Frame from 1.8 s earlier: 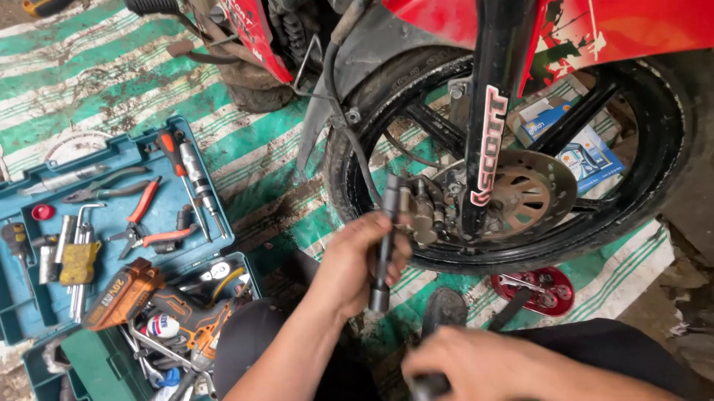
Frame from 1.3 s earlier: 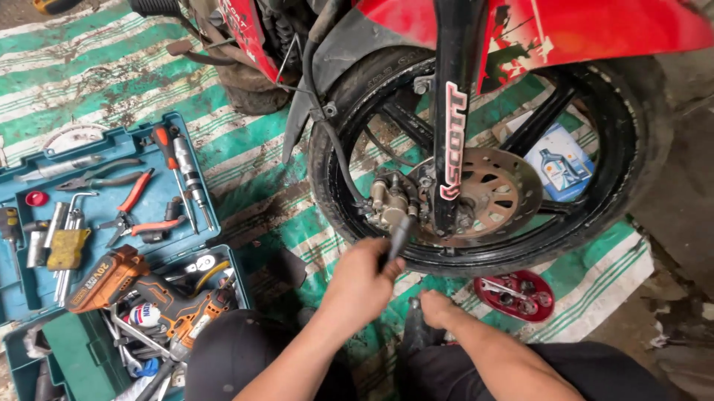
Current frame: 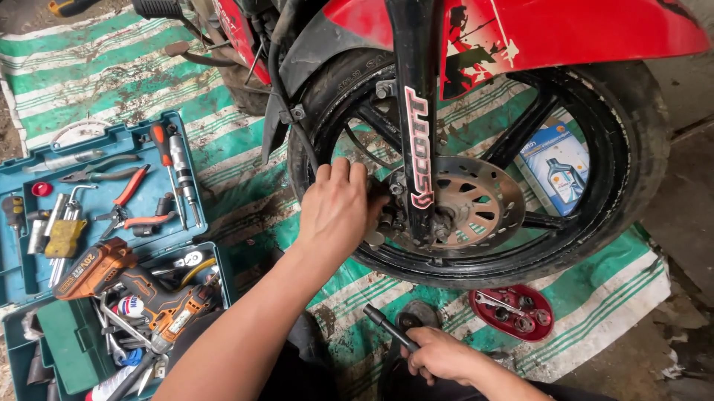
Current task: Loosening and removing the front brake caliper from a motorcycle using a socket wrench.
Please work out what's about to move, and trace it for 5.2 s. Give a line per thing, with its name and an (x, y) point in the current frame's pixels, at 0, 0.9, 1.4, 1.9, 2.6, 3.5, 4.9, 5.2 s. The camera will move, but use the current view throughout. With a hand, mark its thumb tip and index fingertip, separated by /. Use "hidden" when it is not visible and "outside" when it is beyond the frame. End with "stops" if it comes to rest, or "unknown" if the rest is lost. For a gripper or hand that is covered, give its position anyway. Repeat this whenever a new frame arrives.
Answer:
silver bolt: hidden hidden hidden hidden (438, 263) (442, 283) (422, 259) (423, 258)
left hand: (379, 197)/(356, 178) (362, 194)/(356, 194) (345, 188)/(333, 184) (373, 206)/(361, 201) (428, 272)/(446, 272) (431, 295)/(444, 296) (423, 280)/(414, 277) (422, 276)/(417, 271)
right hand: (415, 364)/(407, 359) (416, 354)/(417, 359) (415, 350)/(418, 353) (419, 343)/(420, 341) (421, 323)/(422, 320) (462, 290)/(449, 270) (449, 298)/(445, 269) (430, 300)/(437, 278)

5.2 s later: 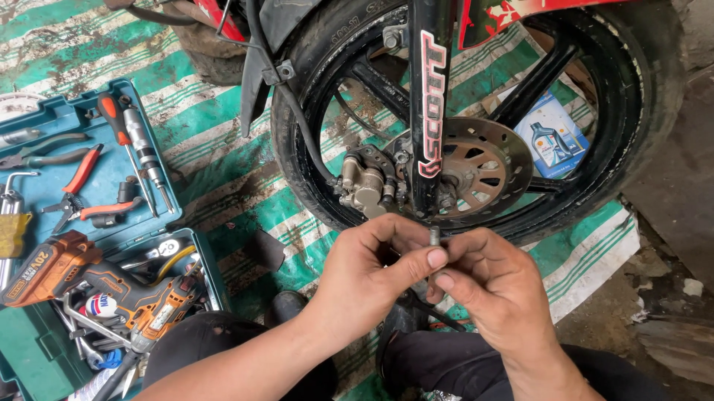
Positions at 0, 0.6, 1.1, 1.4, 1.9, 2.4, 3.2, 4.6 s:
long-handled ratchet wrench: (424, 306) (424, 306) (424, 306) (424, 306) (401, 295) (395, 280) (420, 288) (426, 276)
silver bolt: (435, 238) (439, 249) (539, 218) hidden hidden hidden hidden hidden
left hand: (438, 260)/(430, 253) (435, 264)/(441, 255) (331, 168)/(331, 164) (367, 170)/(323, 172) (340, 155)/(299, 165) (331, 150)/(305, 159) (379, 258)/(369, 249) (391, 313)/(367, 308)
right hand: (443, 283)/(449, 259) (433, 299)/(445, 268) (537, 232)/(519, 202) (431, 258)/(411, 249) (415, 307)/(423, 294) (388, 291)/(399, 271) (413, 299)/(424, 281) (438, 288)/(449, 286)

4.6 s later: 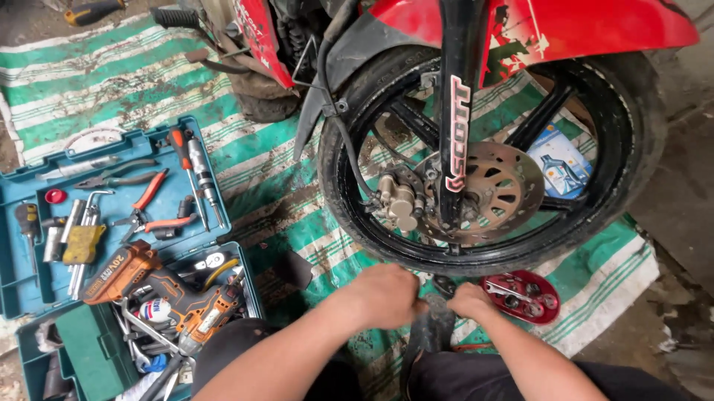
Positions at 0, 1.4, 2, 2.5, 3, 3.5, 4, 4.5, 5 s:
black socket extension bar: hidden (396, 255) (414, 261) (420, 260) (426, 261) (421, 256) (421, 259) (431, 257) (430, 263)
long-handled ratchet wrench: (445, 286) (444, 279) (447, 298) (427, 303) (438, 288) (424, 289) (430, 294) (438, 294) (444, 309)
left hand: (419, 306)/(397, 304) (381, 223)/(392, 237) (408, 226)/(417, 255) (426, 233)/(432, 258) (431, 233)/(436, 254) (427, 230)/(435, 251) (435, 242)/(425, 249) (425, 235)/(435, 240) (436, 215)/(436, 250)
right hand: (453, 306)/(464, 305) (435, 331)/(451, 308) (423, 342)/(435, 321) (400, 333)/(412, 296) (420, 319)/(410, 292) (401, 323)/(414, 299) (417, 329)/(443, 297) (421, 327)/(438, 292) (428, 340)/(455, 308)

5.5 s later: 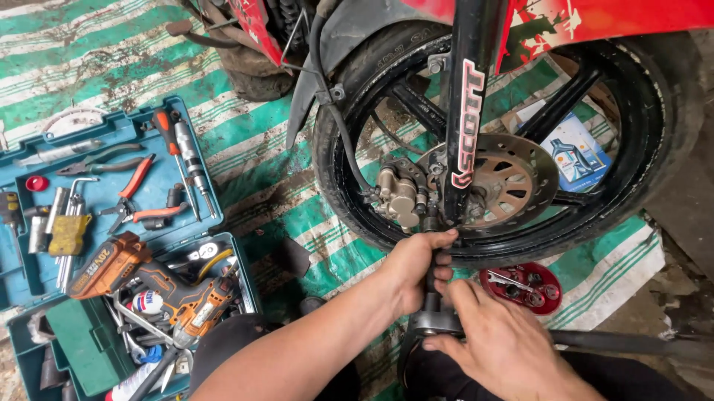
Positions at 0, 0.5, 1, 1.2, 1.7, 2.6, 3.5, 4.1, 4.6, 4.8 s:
black socket extension bar: (432, 265) (438, 266) (440, 291) (409, 291) (437, 316) (426, 270) (431, 258) (429, 257) (423, 265) (426, 265)
long-handled ratchet wrench: (437, 324) (442, 331) (452, 367) (441, 389) hidden hidden hidden hidden hidden hidden
left hand: (449, 234)/(447, 248) (447, 235)/(450, 244) (453, 262)/(453, 267) (402, 262)/(411, 263) (465, 315)/(458, 310) (436, 236)/(434, 257) (443, 233)/(430, 245) (434, 227)/(425, 241) (431, 230)/(422, 245) (427, 229)/(427, 245)
right hand: (433, 344)/(453, 294) (424, 344)/(463, 299) (432, 386)/(463, 342) (453, 382)/(461, 390) (436, 320)/(439, 317) (436, 307)/(410, 300) (441, 285)/(420, 289) (441, 285)/(420, 282) (417, 300)/(411, 294) (450, 310)/(403, 289)

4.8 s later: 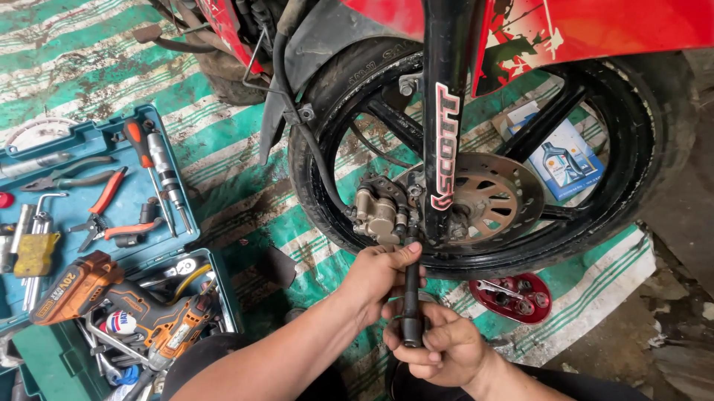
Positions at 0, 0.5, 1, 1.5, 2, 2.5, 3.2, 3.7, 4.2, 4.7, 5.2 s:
black socket extension bar: (412, 287) (412, 288) (409, 290) (406, 290) (403, 286) (408, 285) (407, 288) (406, 287) (407, 289) (400, 286) (386, 314)
metal brake caliper: (380, 213) (380, 213) (380, 213) (380, 213) (380, 213) (380, 213) (379, 215) (380, 215) (378, 215) (358, 232) (307, 254)
left hand: (413, 247)/(414, 263) (422, 249)/(417, 266) (418, 242)/(419, 265) (404, 234)/(420, 264) (392, 243)/(425, 263) (394, 241)/(425, 260) (386, 221)/(361, 184) (387, 215)/(359, 186) (386, 215)/(358, 188) (352, 231)/(342, 209) (285, 230)/(321, 209)
right hand: (435, 339)/(387, 313) (411, 320)/(396, 318) (408, 329)/(401, 324) (409, 339)/(393, 334) (407, 332)/(387, 333) (415, 333)/(394, 325) (418, 324)/(391, 315) (415, 330)/(389, 311) (417, 325)/(398, 321) (404, 325)/(380, 302) (401, 346)/(380, 339)

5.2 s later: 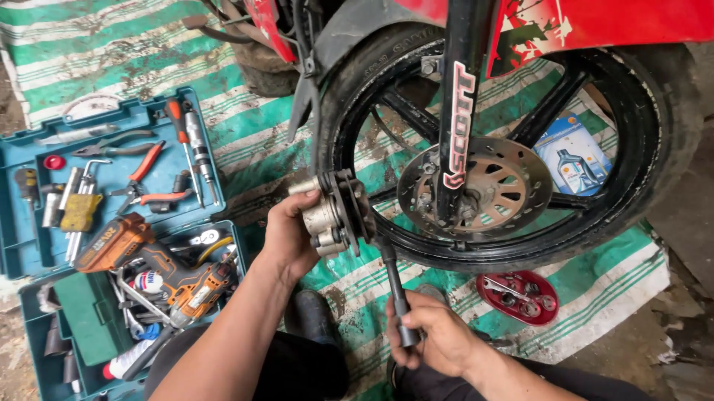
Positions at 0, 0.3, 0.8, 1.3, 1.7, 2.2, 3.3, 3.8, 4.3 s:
black socket extension bar: (396, 290) (422, 286) hidden hidden hidden hidden hidden hidden hidden
silver bolt: hidden hidden hidden (477, 287) (443, 284) (438, 282) (444, 273) stops
metal brake caliper: (335, 213) (352, 250) (380, 286) (396, 290) (406, 292) (406, 291) (405, 284) stops
left hand: (313, 196)/(346, 183) (320, 190)/(371, 212) (366, 212)/(413, 231) (376, 221)/(408, 246) (394, 238)/(417, 258) (400, 241)/(419, 262) (399, 235)/(409, 254) stops
right hand: (408, 320)/(389, 313) (426, 295)/(433, 296) (438, 291)/(450, 296) (492, 297)/(476, 282) (462, 306)/(465, 300) (455, 310)/(455, 300) (460, 288)/(464, 278) (450, 293)/(457, 278) (454, 286)/(458, 269)

